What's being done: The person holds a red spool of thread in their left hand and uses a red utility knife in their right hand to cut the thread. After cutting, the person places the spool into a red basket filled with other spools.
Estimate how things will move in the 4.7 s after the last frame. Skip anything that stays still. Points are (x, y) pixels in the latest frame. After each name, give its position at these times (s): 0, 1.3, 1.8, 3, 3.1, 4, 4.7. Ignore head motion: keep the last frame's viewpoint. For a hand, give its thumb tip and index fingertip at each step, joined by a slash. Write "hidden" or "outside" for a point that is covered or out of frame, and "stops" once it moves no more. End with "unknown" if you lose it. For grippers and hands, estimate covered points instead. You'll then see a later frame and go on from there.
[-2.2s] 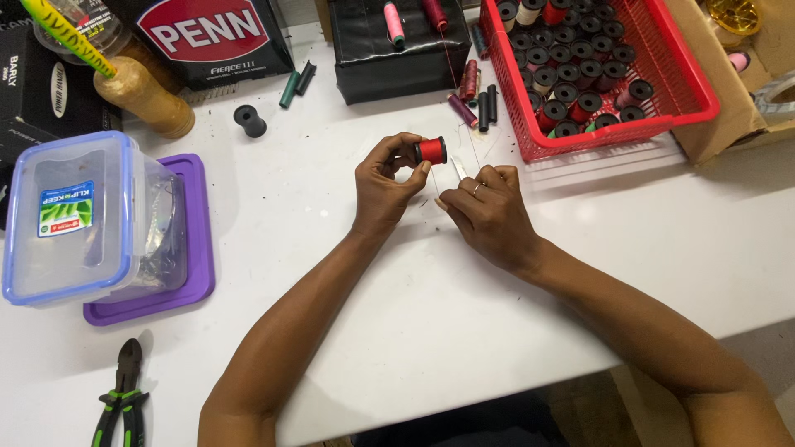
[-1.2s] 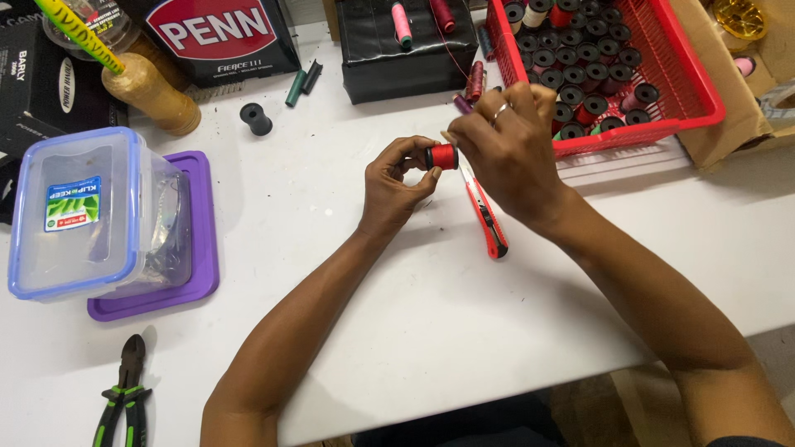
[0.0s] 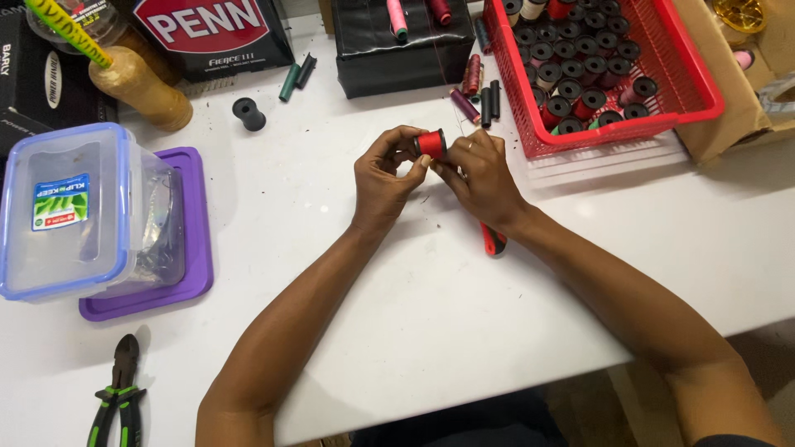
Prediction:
right hand: (434, 168)/(440, 170) (458, 246)/(459, 246) (461, 157)/(466, 165) (437, 151)/(444, 150) (438, 159)/(445, 162) (448, 200)/(449, 201) (441, 119)/(462, 124)

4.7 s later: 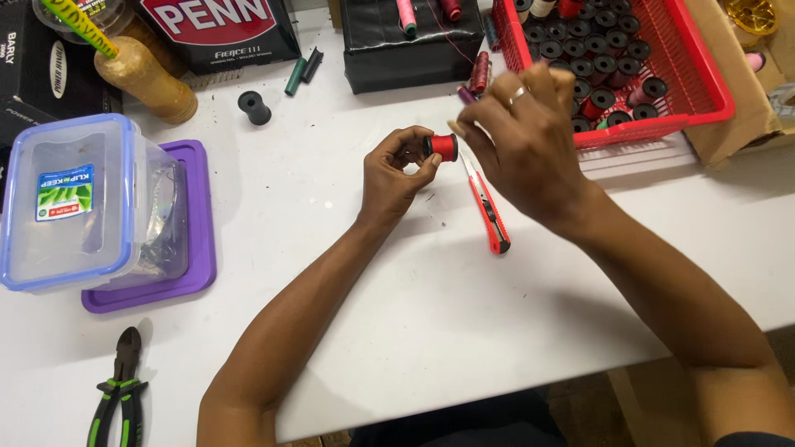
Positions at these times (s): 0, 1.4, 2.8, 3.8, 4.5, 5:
black spool of red thread: (441, 148) (431, 140) (436, 146) (434, 146) (428, 139) (426, 136)
left hand: (437, 158)/(432, 138) (430, 150)/(420, 128) (437, 156)/(424, 133) (436, 153)/(423, 130) (428, 147)/(416, 126) (425, 145)/(413, 125)
right hand: (451, 116)/(472, 121) (438, 164)/(443, 167) (460, 123)/(466, 135) (429, 122)/(435, 122) (449, 205)/(448, 201) (456, 212)/(456, 212)

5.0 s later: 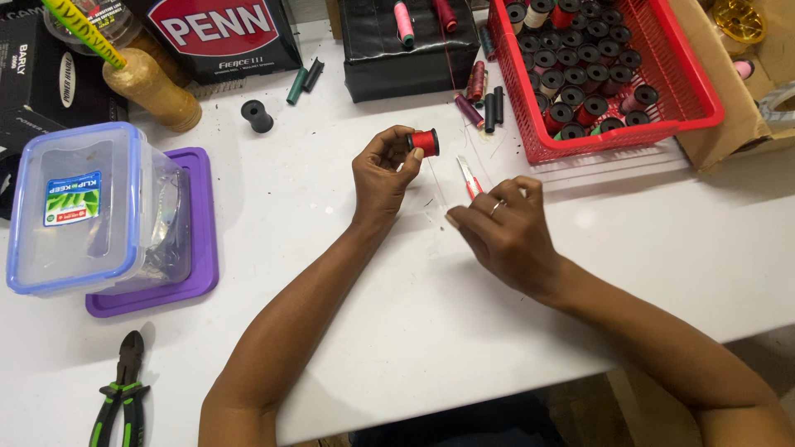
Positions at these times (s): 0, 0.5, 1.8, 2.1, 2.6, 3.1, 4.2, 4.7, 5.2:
right hand: (453, 216)/(453, 216) (434, 108)/(451, 127) (431, 180)/(433, 183) (450, 216)/(447, 213) (460, 186)/(464, 187) (430, 74)/(442, 86) (442, 188)/(442, 187) (454, 226)/(453, 225) (461, 194)/(466, 196)

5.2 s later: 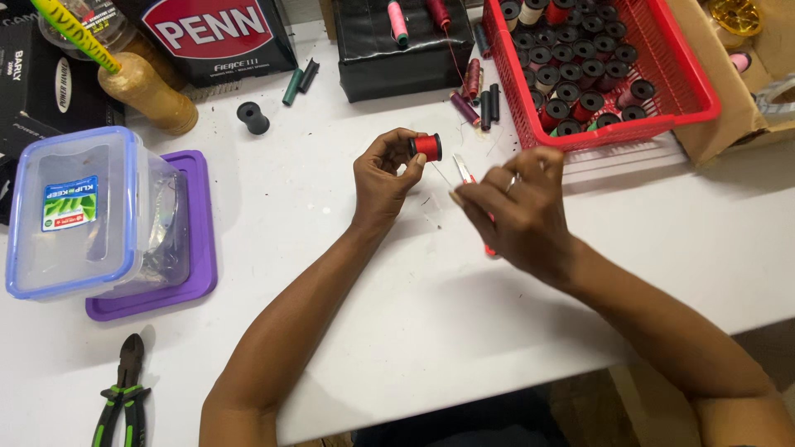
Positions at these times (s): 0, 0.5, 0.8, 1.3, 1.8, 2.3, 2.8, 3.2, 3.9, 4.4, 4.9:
left hand: (425, 156)/(413, 135) (428, 160)/(421, 140) (424, 159)/(418, 137) (425, 155)/(415, 134) (424, 151)/(411, 132) (423, 150)/(410, 132) (430, 159)/(417, 140) (424, 158)/(417, 140) (416, 143)/(406, 125) (422, 148)/(416, 133) (425, 149)/(419, 134)
right hand: (458, 192)/(464, 194) (425, 97)/(447, 109) (417, 96)/(429, 101) (435, 154)/(437, 159) (454, 212)/(453, 212) (460, 224)/(461, 226) (456, 129)/(464, 141) (414, 87)/(431, 88) (432, 168)/(437, 170) (444, 176)/(449, 177) (452, 164)/(455, 164)

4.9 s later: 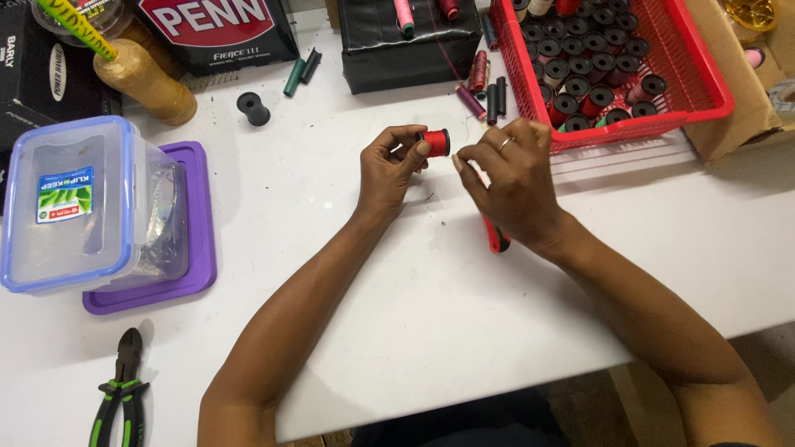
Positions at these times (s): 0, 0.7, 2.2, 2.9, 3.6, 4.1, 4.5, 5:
right hand: (457, 160)/(460, 159) (440, 99)/(463, 110) (450, 188)/(453, 185) (472, 182)/(475, 187) (427, 88)/(440, 86) (438, 153)/(443, 152) (442, 172)/(445, 174) (447, 172)/(451, 174)

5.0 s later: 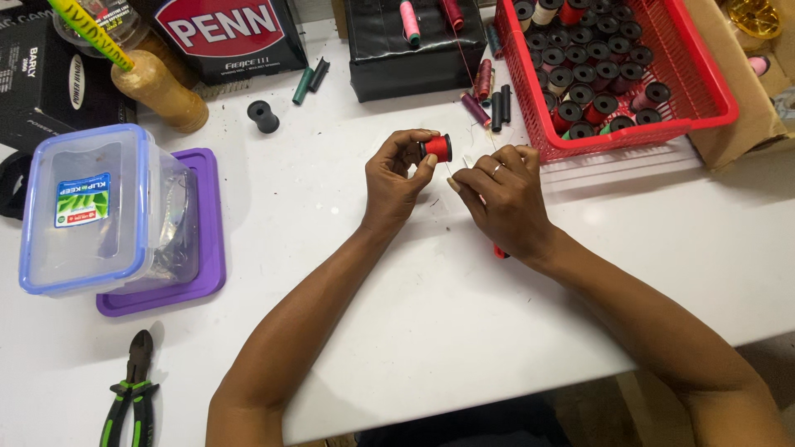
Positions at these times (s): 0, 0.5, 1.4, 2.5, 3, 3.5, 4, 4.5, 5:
left hand: (438, 155)/(430, 137) (445, 161)/(436, 143) (449, 163)/(439, 143) (447, 160)/(437, 141) (450, 164)/(442, 143) (445, 166)/(442, 149) (450, 162)/(440, 143) (446, 158)/(436, 140) (451, 164)/(441, 145)
right hand: (452, 178)/(456, 180) (473, 147)/(480, 154) (452, 141)/(453, 138) (466, 190)/(470, 193) (475, 141)/(484, 144) (444, 88)/(459, 88) (454, 151)/(453, 155) (455, 187)/(458, 188) (466, 189)/(469, 191)

